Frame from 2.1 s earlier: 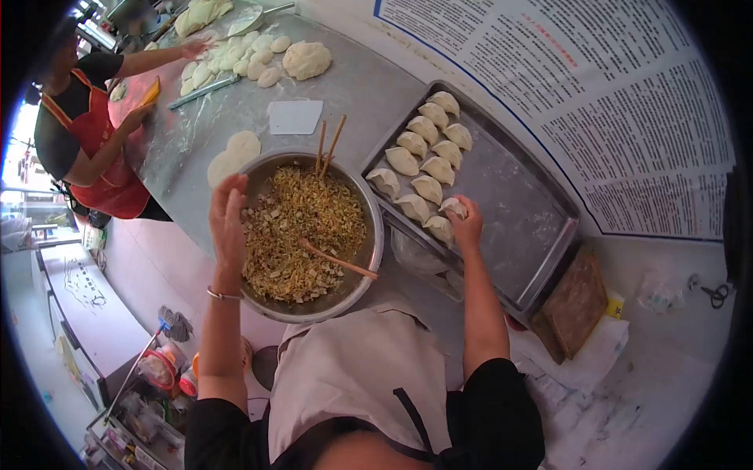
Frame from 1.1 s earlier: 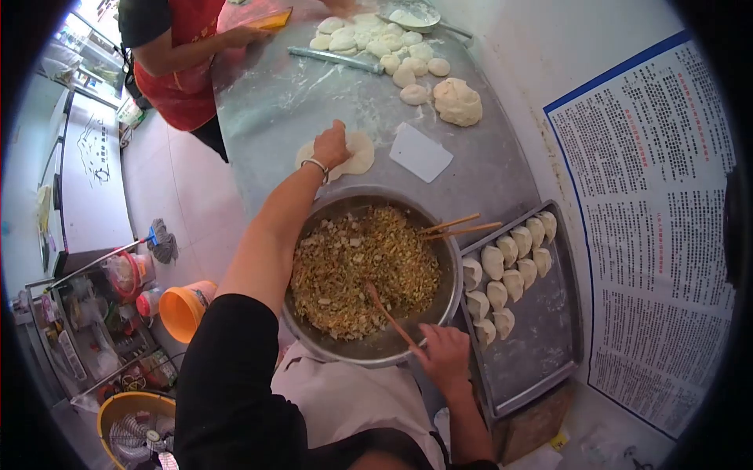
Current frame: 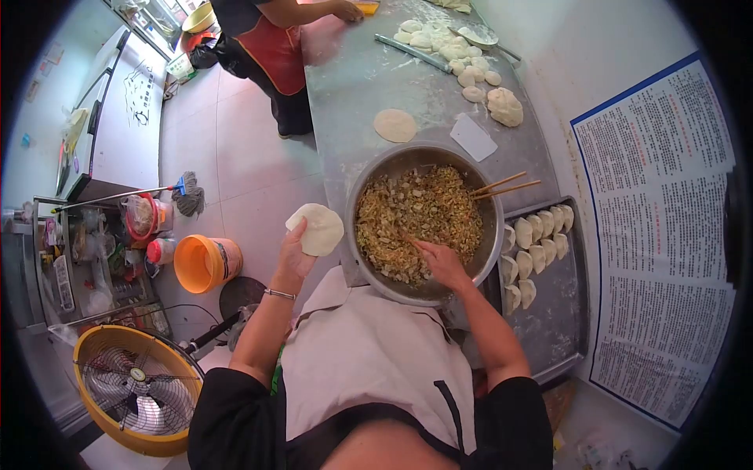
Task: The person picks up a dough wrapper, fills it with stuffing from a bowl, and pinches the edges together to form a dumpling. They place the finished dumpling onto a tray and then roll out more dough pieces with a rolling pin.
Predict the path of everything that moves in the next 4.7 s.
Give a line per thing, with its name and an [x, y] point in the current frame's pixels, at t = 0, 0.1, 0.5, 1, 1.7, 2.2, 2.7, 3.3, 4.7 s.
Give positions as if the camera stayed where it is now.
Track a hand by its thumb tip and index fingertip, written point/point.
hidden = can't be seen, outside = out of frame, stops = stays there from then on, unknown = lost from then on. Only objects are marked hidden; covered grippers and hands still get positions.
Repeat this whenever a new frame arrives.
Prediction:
wooden spoon: [418, 244] [416, 249] [416, 238] [446, 240] hidden hidden hidden hidden hidden
dumpling wrapper dough: [316, 229] [321, 228] [369, 212] [389, 212] [412, 234] [435, 245] [441, 250] [441, 261] [448, 265]
left hand: [302, 218]/[314, 210] [306, 214]/[317, 209] [353, 197]/[368, 193] [371, 194]/[393, 191] [395, 203]/[414, 210] [438, 264]/[439, 230] [448, 261]/[452, 235] [446, 285]/[459, 241] [438, 243]/[454, 247]
right hand: [425, 252]/[416, 238] [420, 254]/[412, 243] [427, 258]/[422, 241] [457, 274]/[455, 251] [428, 263]/[429, 255] [446, 259]/[458, 231] [458, 262]/[464, 250] [454, 266]/[462, 248] [450, 284]/[476, 239]

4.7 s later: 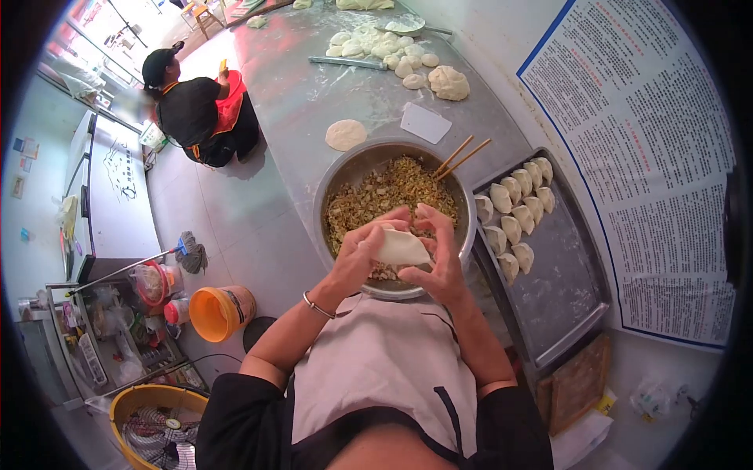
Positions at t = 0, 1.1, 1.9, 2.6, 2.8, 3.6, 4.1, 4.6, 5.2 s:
wooden spoon: hidden [465, 249] [419, 230] [393, 187] [398, 225] [389, 229] [419, 245] [436, 262] [436, 262]
dumpling wrapper dough: [399, 247] [541, 239] [538, 244] stops
dumpling wrapper dough: [346, 134] [346, 134] [350, 135] [305, 153] [271, 198] [356, 216] [355, 213] [375, 225] [379, 221]
left hand: [382, 228]/[404, 228] [469, 199]/[472, 179] [344, 132]/[337, 118] [299, 157]/[299, 146] [259, 192]/[265, 184] [329, 204]/[352, 196] [331, 197]/[357, 190] [351, 203]/[376, 205] [379, 229]/[375, 205]
right hand: [401, 264]/[418, 213] [536, 242]/[546, 231] [434, 266]/[437, 245] [422, 209]/[405, 191] [420, 240]/[405, 224] [400, 247]/[393, 227] [434, 256]/[424, 240] [389, 241]/[388, 231] [394, 233]/[400, 206]

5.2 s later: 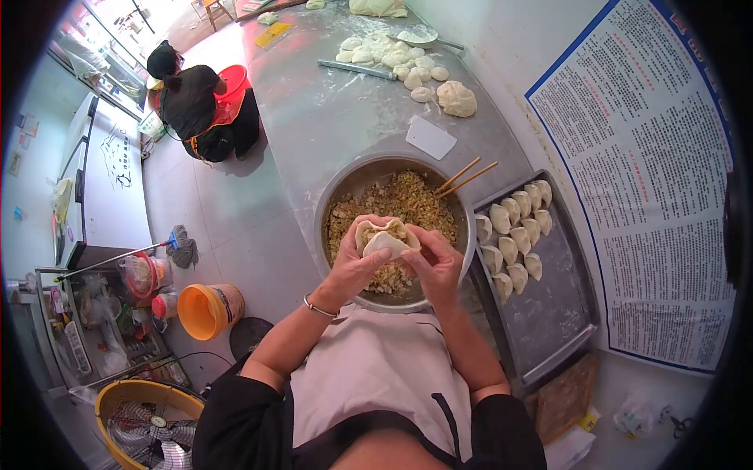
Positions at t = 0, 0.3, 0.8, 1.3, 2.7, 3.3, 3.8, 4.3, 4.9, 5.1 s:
dumpling wrapper dough: [386, 240] [384, 247] [400, 257] [395, 259] [422, 268] [544, 255] stops
left hand: [387, 250]/[384, 224] [391, 259]/[391, 234] [406, 279]/[408, 236] [406, 283]/[411, 234] [431, 249]/[435, 248] [455, 191]/[459, 176] [387, 119]/[388, 115] [348, 121]/[349, 117] [292, 250]/[304, 223] [307, 243]/[328, 219]
right hand: [401, 254]/[408, 227] [403, 258]/[410, 239] [410, 258]/[411, 247] [409, 256]/[405, 248] [435, 258]/[435, 251] [547, 253]/[558, 245] [540, 247]/[550, 238] [458, 269]/[460, 259] [299, 226]/[293, 214] [309, 212]/[305, 203]

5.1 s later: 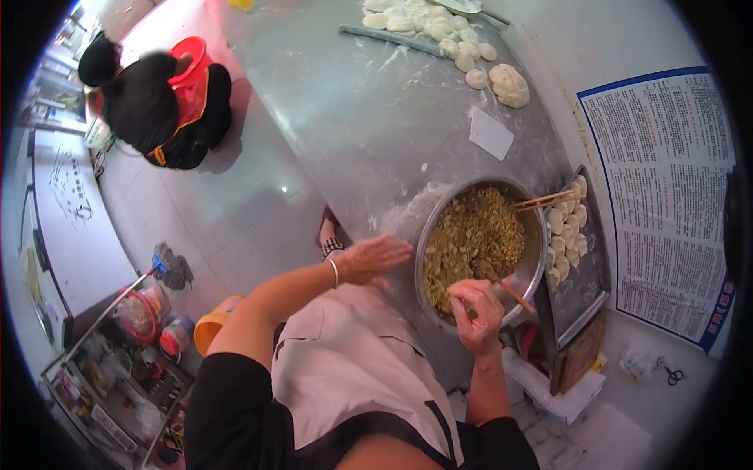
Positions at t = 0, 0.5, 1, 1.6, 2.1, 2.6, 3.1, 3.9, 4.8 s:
metal rolling pin: [393, 39] [393, 39] [386, 55] [387, 120] [388, 109] [391, 107] [390, 98] [347, 134] [364, 128]
round dough piece: hidden hidden hidden [374, 108] [364, 97] [364, 88] [357, 89] [410, 102] [474, 98]
round dough piece: hidden [405, 27] [405, 27] [405, 27] [405, 27] [405, 27] [405, 27] [405, 27] [356, 81]
left hand: [387, 283]/[410, 253] [381, 84]/[394, 65] [407, 14]/[417, 8] [375, 93]/[384, 92] [376, 86]/[376, 88] [372, 76]/[375, 75] [373, 71]/[382, 72] [418, 71]/[419, 74] [358, 69]/[359, 75]
right hand: [456, 297]/[456, 291] [441, 132]/[442, 115] [396, 60]/[406, 46] [381, 103]/[405, 97] [398, 88]/[422, 84] [401, 74]/[426, 69] [403, 60]/[428, 57] [337, 128]/[347, 111] [350, 110]/[378, 100]

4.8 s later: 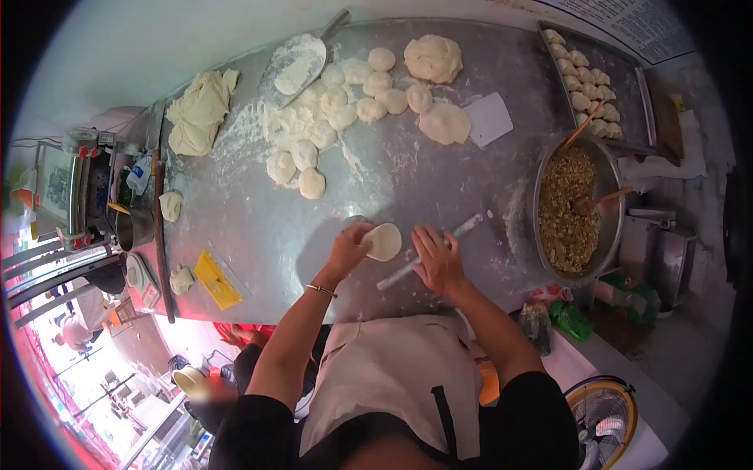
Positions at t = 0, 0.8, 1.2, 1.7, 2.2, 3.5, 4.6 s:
metal rolling pin: [431, 251] [416, 246] [412, 240] [413, 253] [426, 256] [417, 248] [402, 232]
round dough piece: [382, 242] [376, 251] [374, 247] [372, 254] [455, 145] stops
round dough piece: [342, 115] [342, 115] [342, 115] [342, 115] [346, 117] [383, 252] [370, 234]
left hand: [372, 237]/[376, 235] [364, 237]/[366, 233] [367, 237]/[369, 228] [366, 244]/[366, 235] [341, 115]/[337, 107] [376, 256]/[377, 250] [364, 238]/[361, 229]
right hand: [415, 265]/[415, 234] [398, 250]/[402, 220] [389, 236]/[392, 206] [394, 263]/[402, 230] [419, 272]/[411, 261] [394, 240]/[398, 209] [373, 222]/[380, 192]

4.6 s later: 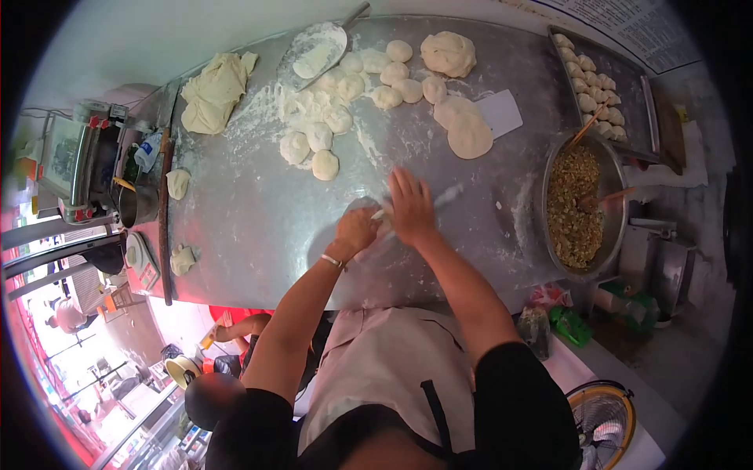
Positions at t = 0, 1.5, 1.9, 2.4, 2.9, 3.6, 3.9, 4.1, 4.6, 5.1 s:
metal rolling pin: [413, 216] [434, 225] [427, 239] [420, 230] [411, 215] [403, 207] [432, 260] [430, 255] [434, 232] [422, 217]
round dough piece: [380, 220] [493, 151] stops
round dough piece: [386, 96] [401, 233] [394, 239] [389, 234] [382, 232] [376, 230] [405, 215] [474, 129] stops
round dough piece: [338, 121] [338, 121] [338, 121] [338, 121] [338, 121] [338, 121] [338, 121] [356, 152] [404, 233] [389, 236]
left hand: [375, 222]/[371, 213] [397, 235]/[398, 225] [383, 237]/[383, 231] [379, 235]/[379, 230] [381, 223]/[378, 219] [369, 221]/[364, 222] [395, 196]/[402, 193] [361, 115]/[356, 106] [403, 230]/[395, 219] [389, 234]/[386, 227]
right hand: [385, 206]/[393, 175] [409, 221]/[414, 191] [411, 247]/[413, 220] [402, 223]/[405, 193] [383, 196]/[390, 167] [368, 186]/[379, 156] [427, 279]/[421, 254] [427, 268]/[420, 260] [415, 238]/[421, 205] [395, 207]/[397, 179]

